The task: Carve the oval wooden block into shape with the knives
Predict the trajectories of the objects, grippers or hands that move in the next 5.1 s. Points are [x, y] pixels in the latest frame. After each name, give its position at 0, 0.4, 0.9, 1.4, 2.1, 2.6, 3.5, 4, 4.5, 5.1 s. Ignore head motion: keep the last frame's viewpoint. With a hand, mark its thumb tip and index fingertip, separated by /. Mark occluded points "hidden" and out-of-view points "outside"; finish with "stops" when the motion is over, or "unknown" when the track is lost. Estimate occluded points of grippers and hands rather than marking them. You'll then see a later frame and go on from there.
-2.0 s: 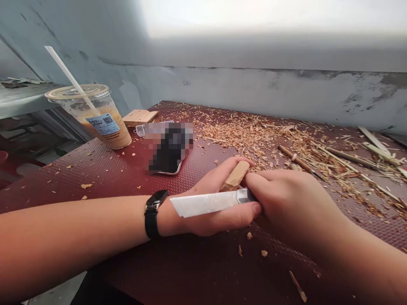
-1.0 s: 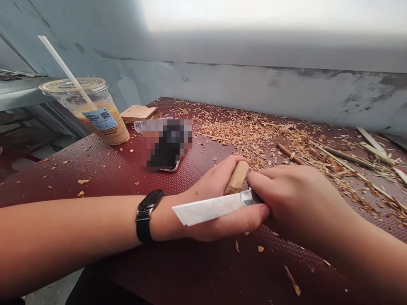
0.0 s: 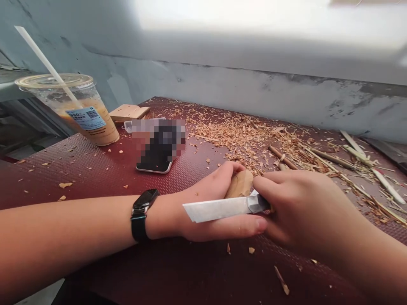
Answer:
carving knife with black and yellow handle: [244, 205] [251, 218] [250, 197] [251, 211] [248, 215] [246, 196] [246, 197] [247, 183] [245, 201] [247, 194]
oval wooden block: [240, 186] [243, 192] [237, 180] [240, 189] [238, 194] [234, 180] [233, 181] [228, 172] [232, 181] [232, 176]
left hand: [263, 230]/[252, 177] [277, 221]/[251, 185] [274, 203]/[243, 187] [281, 231]/[248, 182] [263, 227]/[248, 177] [263, 202]/[239, 172] [265, 205]/[238, 171] [265, 192]/[233, 182] [264, 210]/[234, 177] [267, 203]/[236, 183]
right hand: [253, 209]/[267, 208] [278, 209]/[281, 222] [283, 210]/[283, 221] [260, 216]/[277, 215] [256, 203]/[271, 211] [267, 190]/[275, 204] [268, 194]/[276, 206] [263, 189]/[277, 202] [266, 200]/[272, 212] [270, 197]/[273, 206]

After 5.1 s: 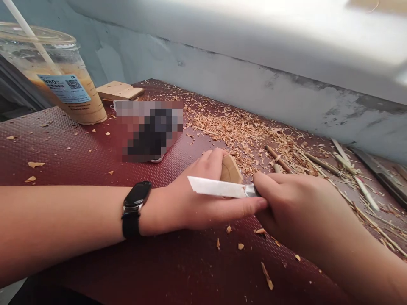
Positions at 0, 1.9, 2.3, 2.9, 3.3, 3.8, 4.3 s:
carving knife with black and yellow handle: [242, 191] [238, 199] [240, 190] [238, 179] [235, 192] [232, 201] [237, 184]
oval wooden block: [230, 171] [227, 175] [228, 171] [224, 164] [231, 178] [229, 182] [228, 170]
left hand: [264, 202]/[233, 179] [257, 212]/[236, 169] [259, 197]/[228, 181] [260, 193]/[228, 188] [261, 208]/[246, 167] [257, 217]/[241, 176] [262, 191]/[241, 167]
right hand: [265, 196]/[267, 205] [252, 204]/[261, 214] [253, 194]/[264, 205] [260, 193]/[263, 205] [251, 194]/[262, 204] [261, 195]/[262, 209] [277, 195]/[268, 205]

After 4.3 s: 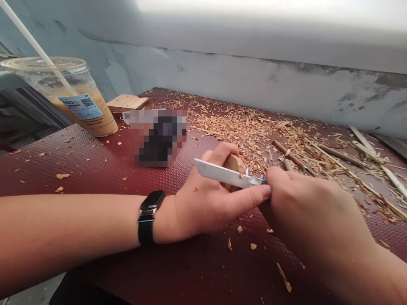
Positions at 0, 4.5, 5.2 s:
carving knife with black and yellow handle: [245, 181] [257, 133] [252, 147]
oval wooden block: [234, 168] hidden [207, 173]
right hand: [289, 190]/[279, 201] [243, 158]/[248, 149] [239, 161]/[250, 166]

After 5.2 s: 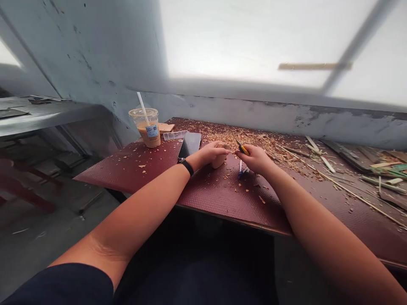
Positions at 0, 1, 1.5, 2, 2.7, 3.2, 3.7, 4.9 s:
carving knife with black and yellow handle: [240, 146] [237, 151] [241, 147] [239, 151] [238, 147] [238, 148] [227, 150] [228, 144]
oval wooden block: [219, 158] [219, 158] [220, 156] [220, 154] [223, 151] [221, 151] [217, 151] hidden
right hand: [235, 153]/[241, 157] [233, 157]/[238, 159] [235, 156]/[237, 152] [234, 157]/[236, 153] [231, 155]/[233, 150] [231, 155]/[233, 153] [222, 160]/[225, 156] [229, 154]/[234, 152]

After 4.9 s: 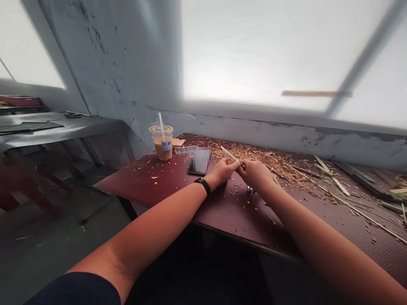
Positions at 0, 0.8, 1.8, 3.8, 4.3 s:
carving knife with black and yellow handle: [236, 160] [236, 163] [239, 165] [246, 160] [247, 159]

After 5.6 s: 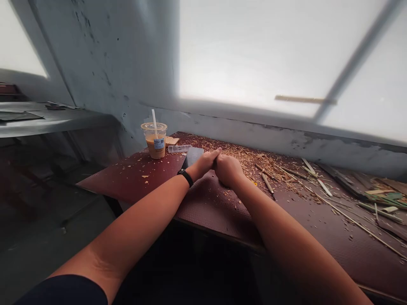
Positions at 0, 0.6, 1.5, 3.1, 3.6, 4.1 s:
left hand: [221, 152]/[223, 151] [219, 146]/[230, 151] [231, 162]/[236, 163] [230, 168]/[231, 165] unknown

